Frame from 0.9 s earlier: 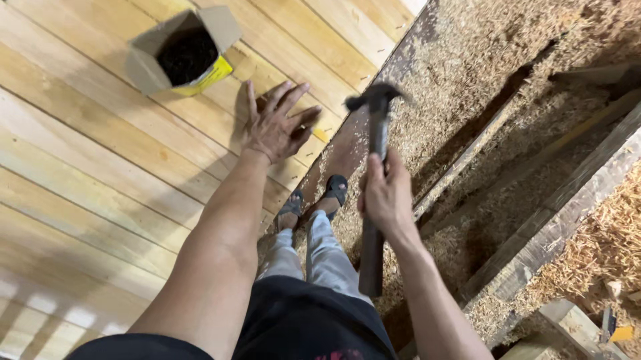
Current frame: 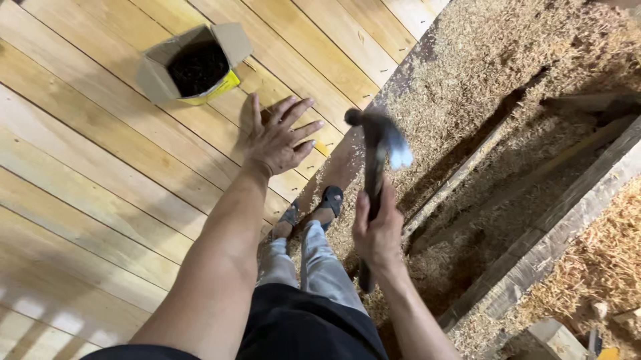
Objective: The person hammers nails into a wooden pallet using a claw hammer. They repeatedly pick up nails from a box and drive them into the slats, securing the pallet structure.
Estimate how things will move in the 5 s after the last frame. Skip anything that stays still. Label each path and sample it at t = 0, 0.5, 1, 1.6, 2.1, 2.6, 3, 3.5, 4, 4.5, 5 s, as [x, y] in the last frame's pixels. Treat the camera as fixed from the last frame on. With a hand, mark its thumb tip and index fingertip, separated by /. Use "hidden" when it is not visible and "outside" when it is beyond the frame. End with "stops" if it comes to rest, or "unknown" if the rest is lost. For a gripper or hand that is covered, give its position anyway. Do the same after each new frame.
claw hammer: [373, 190] [360, 202] [375, 189] [397, 164] [407, 156] [386, 183] [393, 168] [398, 165] [399, 164] [408, 161] [398, 167]
left hand: [311, 148]/[318, 127] [313, 145]/[319, 123] [334, 122]/[335, 90] [332, 122]/[336, 95] [339, 119]/[337, 91] [330, 102]/[335, 85] [344, 98]/[342, 73] [344, 99]/[345, 74] [346, 101]/[344, 72] [345, 98]/[342, 64] [346, 107]/[337, 74]
right hand: [363, 196]/[369, 182] [352, 195]/[354, 195] [387, 160]/[374, 172] [399, 147]/[390, 154] [404, 155]/[404, 147] [387, 167]/[381, 171] [404, 143]/[392, 152] [409, 138]/[398, 147] [408, 134]/[402, 148] [415, 133]/[406, 142] [387, 155]/[384, 145]

